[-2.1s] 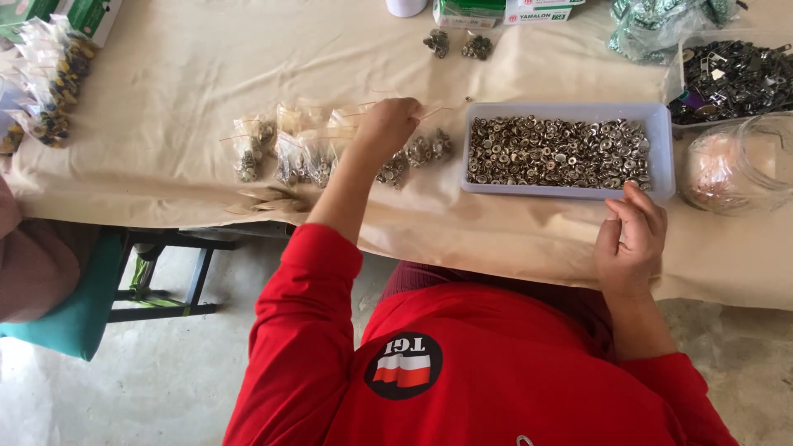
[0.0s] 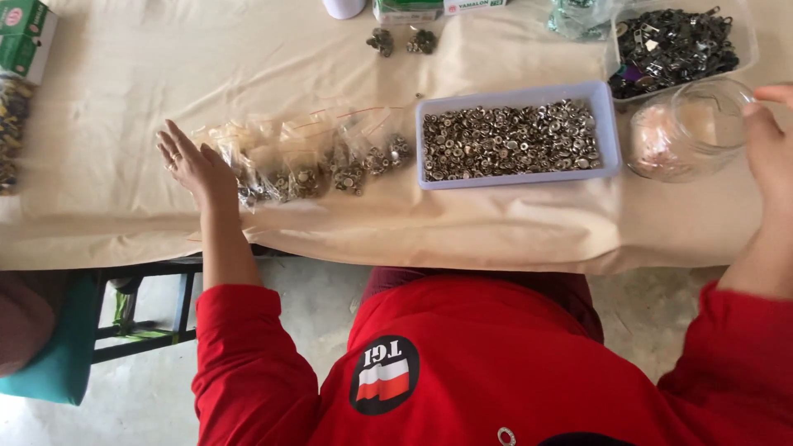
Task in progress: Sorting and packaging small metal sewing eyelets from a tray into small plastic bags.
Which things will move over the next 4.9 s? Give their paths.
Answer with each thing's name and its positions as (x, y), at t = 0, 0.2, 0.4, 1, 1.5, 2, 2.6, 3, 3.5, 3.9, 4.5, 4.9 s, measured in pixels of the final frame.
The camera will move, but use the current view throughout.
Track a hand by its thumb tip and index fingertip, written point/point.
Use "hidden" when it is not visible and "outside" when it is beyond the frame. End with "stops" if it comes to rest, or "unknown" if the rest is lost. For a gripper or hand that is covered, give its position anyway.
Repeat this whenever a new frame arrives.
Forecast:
small clear zip bag: hidden hidden hidden hidden hidden (662, 137) (533, 153) (492, 164) (484, 175) (483, 168) (490, 182) (484, 178)
left hand: (202, 154)/(168, 123) (243, 154)/(199, 123) (341, 173)/(317, 130) (445, 217)/(453, 192) (457, 224)/(467, 199) (461, 228)/(471, 203) (516, 211)/(514, 156) (480, 171)/(493, 165) (488, 174)/(494, 167) (475, 178)/(477, 175) (484, 184)/(491, 178) (484, 183)/(485, 180)
right hand: (742, 105)/(743, 94) (701, 114)/(710, 90) (670, 124)/(679, 118) (655, 117)/(688, 141) (678, 120)/(691, 120) (665, 128)/(679, 103) (554, 133)/(558, 114) (526, 152)/(521, 139) (495, 173)/(492, 160) (505, 176)/(504, 159) (506, 175)/(505, 165) (500, 174)/(494, 158)

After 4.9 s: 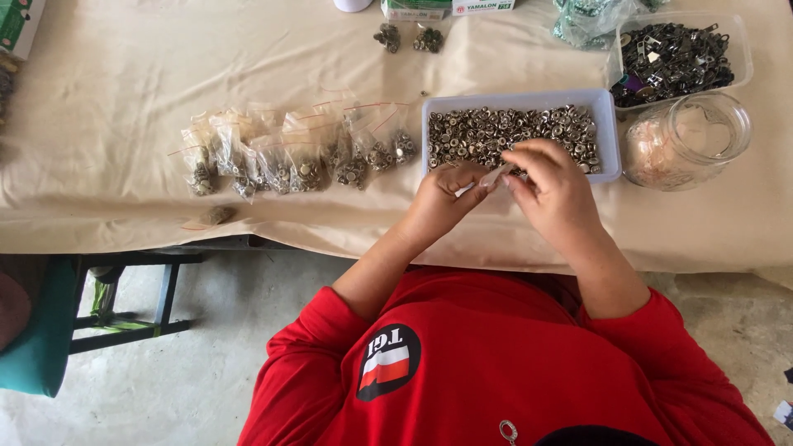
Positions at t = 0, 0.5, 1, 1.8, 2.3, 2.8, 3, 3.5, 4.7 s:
small clear zip bag: (493, 177) (500, 179) (496, 183) (485, 184) (480, 204) (471, 208) (452, 174) (467, 116) (482, 129)
left hand: (492, 182)/(493, 179) (492, 182)/(493, 179) (493, 181)/(490, 183) (483, 177)/(479, 181) (485, 213)/(500, 199) (476, 230)/(491, 205) (466, 184)/(475, 157) (478, 129)/(469, 95) (488, 146)/(484, 117)
right hand: (509, 173)/(505, 157) (511, 179)/(516, 174) (504, 181)/(502, 184) (492, 191)/(488, 183) (490, 213)/(482, 197) (500, 214)/(483, 199) (517, 148)/(510, 134) (492, 158)/(484, 153) (510, 119)/(503, 112)

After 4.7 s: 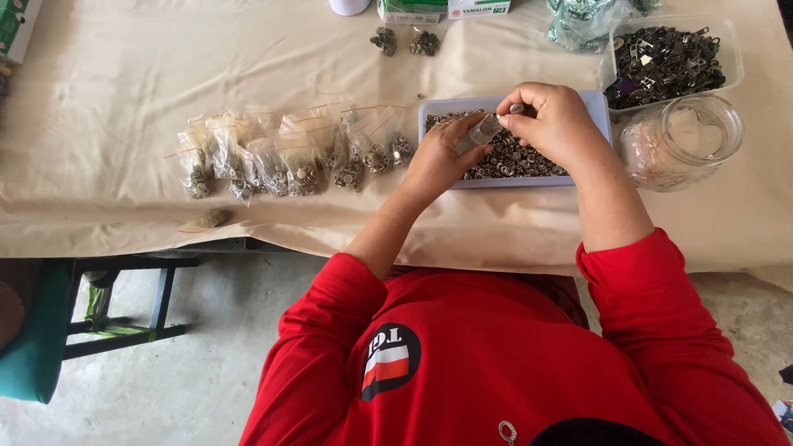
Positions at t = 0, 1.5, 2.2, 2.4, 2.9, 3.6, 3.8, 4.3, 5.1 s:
right hand: (509, 122)/(502, 115) (499, 119)/(493, 117) (504, 121)/(494, 111) (501, 120)/(493, 112) (496, 123)/(488, 110) (495, 123)/(487, 113) (500, 122)/(490, 112) (496, 121)/(487, 112) (500, 145)/(498, 122)

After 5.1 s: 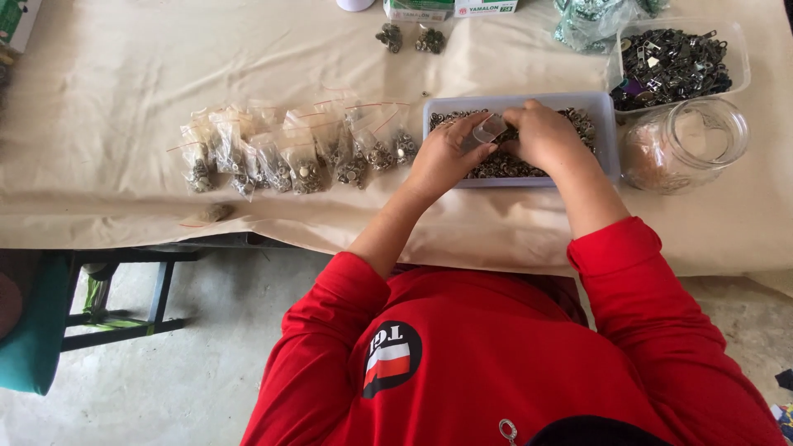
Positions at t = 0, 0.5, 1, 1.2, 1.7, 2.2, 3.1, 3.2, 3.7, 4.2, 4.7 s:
handful of metal eyelets: hidden (529, 120) (530, 107) (519, 112) (519, 112) (515, 113) (508, 118) (508, 118) (506, 115) hidden hidden
right hand: (505, 144)/(502, 121) (529, 131)/(525, 122) (524, 115)/(524, 107) (513, 120)/(510, 113) (511, 120)/(507, 111) (514, 122)/(506, 113) (510, 124)/(500, 114) (510, 123)/(501, 115) (510, 116)/(502, 110) (530, 149)/(519, 134) (541, 124)/(532, 111)

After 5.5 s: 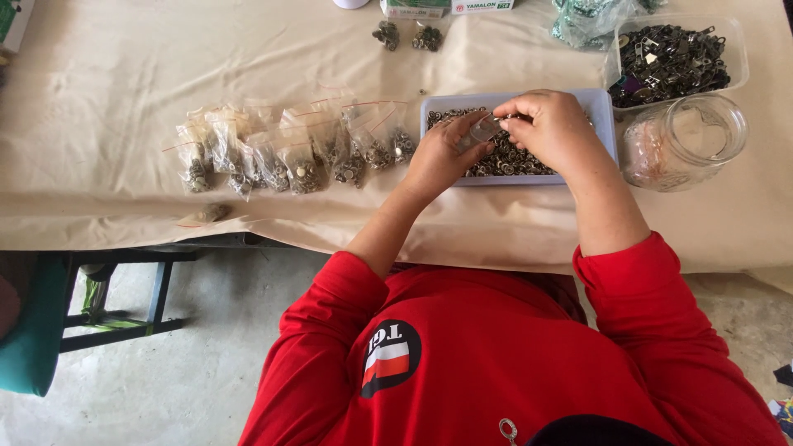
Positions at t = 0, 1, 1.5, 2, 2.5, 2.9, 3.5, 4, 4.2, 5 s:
right hand: (510, 122)/(500, 115) (512, 115)/(503, 113) (495, 114)/(488, 108) (503, 111)/(497, 106) (506, 118)/(496, 108) (507, 118)/(497, 111) (510, 116)/(500, 112) (504, 120)/(493, 114) (509, 116)/(496, 111) (503, 113)/(488, 105)

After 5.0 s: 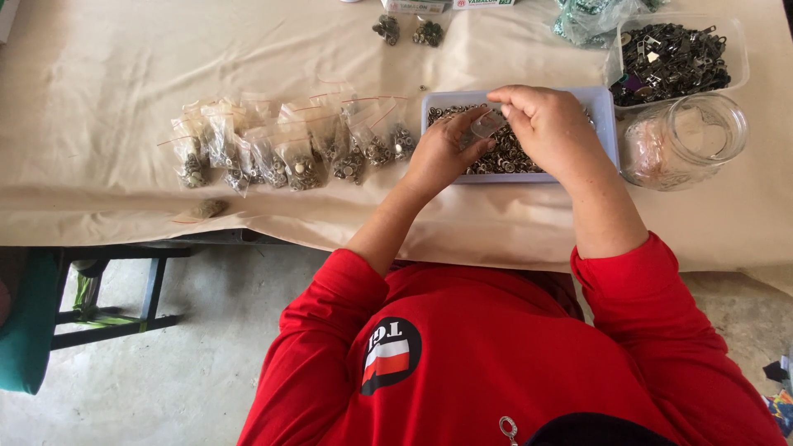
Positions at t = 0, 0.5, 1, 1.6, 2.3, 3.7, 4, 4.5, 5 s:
right hand: (506, 110)/(491, 101) (511, 154)/(503, 132) (529, 117)/(524, 110) (513, 115)/(503, 112) (527, 153)/(525, 137) (516, 118)/(502, 118) (515, 117)/(502, 117) (522, 128)/(516, 116) (519, 127)/(519, 124)

